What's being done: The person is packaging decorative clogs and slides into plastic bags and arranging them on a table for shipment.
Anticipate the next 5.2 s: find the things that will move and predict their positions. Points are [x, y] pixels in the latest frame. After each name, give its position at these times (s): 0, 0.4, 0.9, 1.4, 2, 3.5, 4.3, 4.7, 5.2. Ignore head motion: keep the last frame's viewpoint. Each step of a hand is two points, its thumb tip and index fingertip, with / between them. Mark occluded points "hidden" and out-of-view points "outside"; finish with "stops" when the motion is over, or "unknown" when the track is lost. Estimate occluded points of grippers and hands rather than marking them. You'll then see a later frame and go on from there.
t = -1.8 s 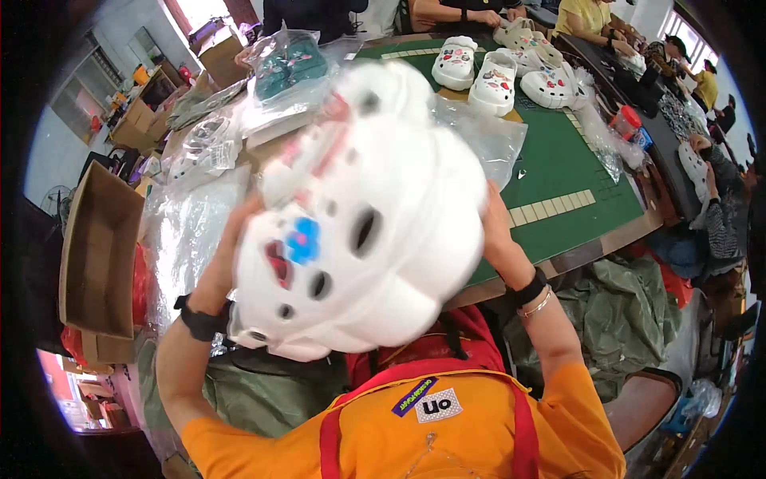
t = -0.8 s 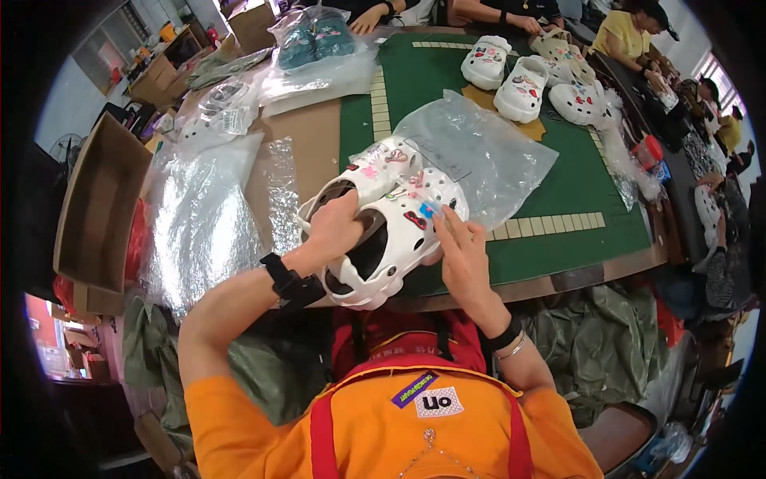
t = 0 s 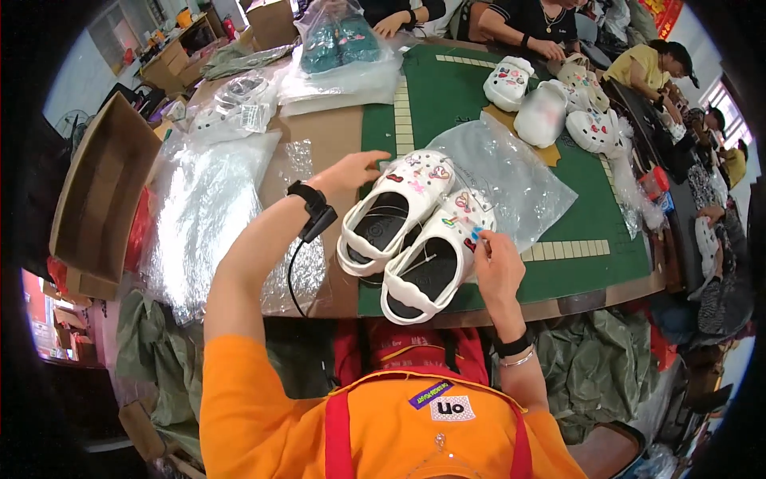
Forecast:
white clog with blue flower charm: [438, 257] [438, 257] [438, 257] [438, 257] [438, 257] [508, 119] [468, 188] stops
white clog with star and pink bow charms: [395, 211] [395, 211] [395, 211] [395, 211] [395, 211] [431, 93] [414, 167] stops
clear zip bag with printed label: [503, 180] [468, 170] [433, 176] [423, 185] [422, 208] [474, 109] [441, 209] [433, 201] [433, 204]
left hand: [377, 172]/[386, 156] [375, 162]/[376, 166] [349, 196]/[347, 191] [335, 235]/[335, 226] [339, 244]/[340, 240] [345, 53]/[356, 47] [334, 190]/[334, 179] [477, 298]/[479, 292] [476, 301]/[472, 300]
right hand: [483, 244]/[483, 235] [466, 244]/[467, 239] [465, 260]/[466, 254] [459, 286]/[463, 276] [473, 277]/[481, 267] [584, 146]/[589, 140] [493, 291]/[495, 279] [495, 290]/[499, 282] [496, 290]/[504, 282]

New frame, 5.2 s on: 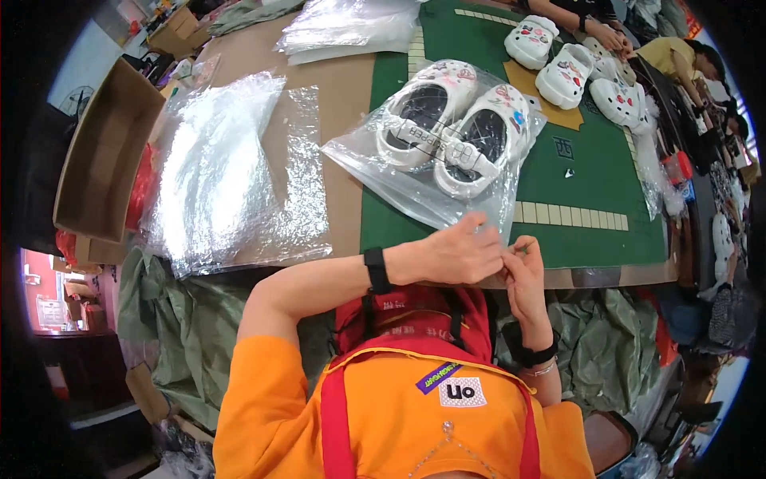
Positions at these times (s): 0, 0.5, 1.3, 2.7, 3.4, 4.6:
white clog with blue flower charm: [483, 141] [483, 141] [488, 138] [276, 15] [278, 20] [274, 10]
white clog with star and pink bow charms: [425, 113] [425, 113] [429, 112] [244, 9] [242, 30] [245, 31]
clear zip bag with printed label: [443, 150] [443, 153] [453, 136] [261, 8] [266, 24] [264, 26]
left hand: [485, 262]/[481, 260] [364, 184]/[362, 182] [404, 124]/[392, 114] [237, 71]/[259, 60] [250, 40]/[256, 38] [318, 164]/[318, 156]
right hand: [507, 253]/[517, 245] [522, 254]/[535, 247] [506, 186]/[515, 183] [452, 239]/[460, 204] [474, 269]/[481, 246] [474, 258]/[483, 237]

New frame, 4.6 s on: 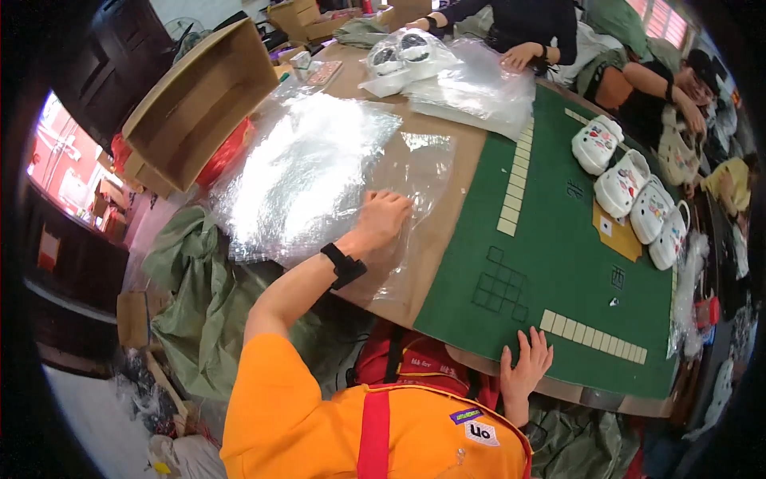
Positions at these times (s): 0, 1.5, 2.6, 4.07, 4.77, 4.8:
clear glossy plastic bag: [389, 210] [430, 176] stops
left hand: [408, 215]/[411, 207] [543, 274]/[557, 249] [527, 282]/[548, 244] [522, 281]/[531, 238] [520, 281]/[542, 245] [521, 281]/[542, 245]
right hand: [510, 349]/[524, 335] [673, 384]/[680, 363] [609, 299]/[616, 297] [729, 360]/[726, 369] [655, 339]/[652, 330] [657, 335]/[655, 327]

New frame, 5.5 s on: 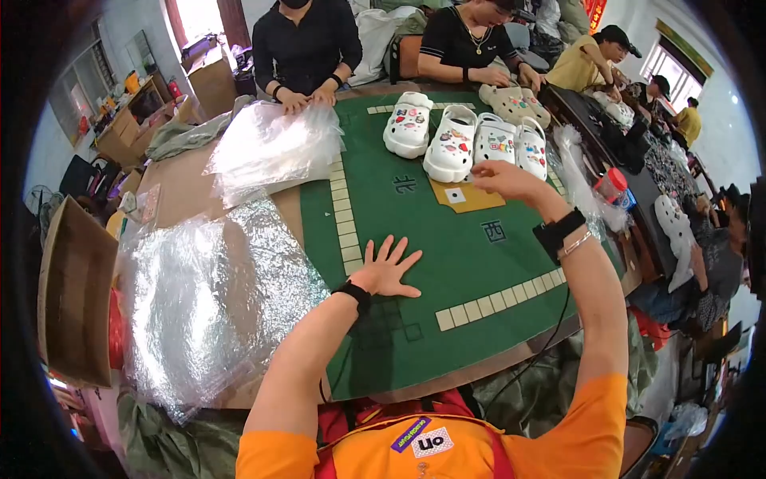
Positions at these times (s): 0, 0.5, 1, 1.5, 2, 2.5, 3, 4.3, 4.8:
white clog with rainbow and heart charms: [452, 144] [452, 144] [442, 148] [445, 151] [428, 235] [463, 264] [415, 255] [385, 269] [373, 264]
white clog with red bag and letter charms: [408, 125] [408, 125] [408, 125] [403, 131] [390, 183] [457, 219] [446, 227] [444, 249] [430, 257]
clear glossy plastic bag: [263, 281] [263, 281] [263, 281] [263, 281] [263, 281] [258, 289] [261, 303] [280, 296] [280, 296]
right hand: [473, 182]/[472, 172] [453, 136]/[454, 126] [433, 132]/[435, 107] [428, 127]/[426, 108] [426, 185]/[427, 168] [497, 230]/[493, 229] [463, 223]/[448, 226] [470, 280]/[478, 260] [463, 288]/[472, 260]

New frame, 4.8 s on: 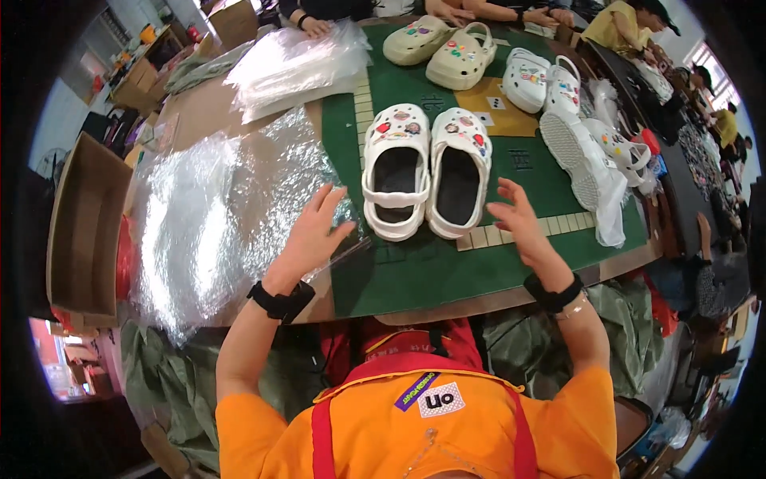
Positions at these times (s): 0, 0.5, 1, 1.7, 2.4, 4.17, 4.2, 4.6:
clear glossy plastic bag: [293, 192] [284, 195] [277, 178] [346, 196] [319, 140] [364, 204] [365, 204] [373, 223]
left hand: [355, 228]/[343, 190] [321, 254]/[323, 240] [274, 180]/[278, 173] [426, 258]/[425, 244] [318, 193]/[315, 188] [371, 211]/[382, 193] [370, 211]/[382, 193] [375, 239]/[401, 235]
right hand: [490, 206]/[502, 181] [470, 225]/[465, 211] [506, 203]/[500, 191] [461, 204]/[456, 194] [463, 177]/[465, 152] [431, 237]/[431, 202] [432, 232]/[434, 198] [438, 212]/[440, 191]

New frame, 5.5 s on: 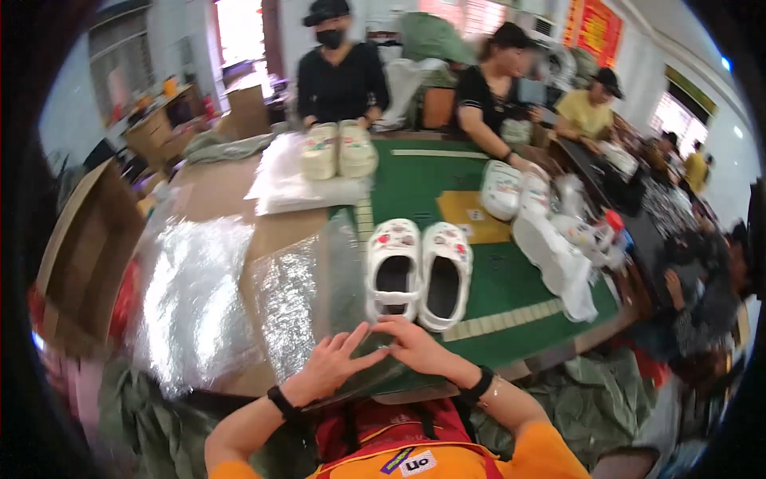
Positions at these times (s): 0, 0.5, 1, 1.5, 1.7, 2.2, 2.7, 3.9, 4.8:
white clog with rainbow and heart charms: [394, 271] [394, 271] [394, 271] [391, 273] [389, 274] [388, 259] [360, 285] [350, 311] [351, 311]
white clog with red bag and letter charms: [445, 275] [445, 275] [445, 275] [445, 275] [445, 275] [416, 302] [370, 358] [402, 343] [404, 342]
clear glossy plastic bag: [323, 305] [331, 326] [349, 329] [516, 234] [511, 255] [520, 224] [476, 242] [418, 260] [415, 258]
left hand: [348, 356]/[376, 342] [357, 355]/[368, 340] [332, 332]/[343, 318] [408, 279]/[398, 274] [432, 282]/[401, 281] [394, 293]/[381, 284] [327, 336]/[344, 315] [349, 325]/[344, 325] [328, 292]/[330, 288]
right hand: [392, 345]/[375, 328] [394, 333]/[386, 328] [408, 298]/[400, 282] [568, 258]/[570, 227] [559, 270]/[566, 234] [569, 261]/[597, 237] [494, 269]/[505, 227] [447, 344]/[438, 311] [436, 327]/[439, 321]

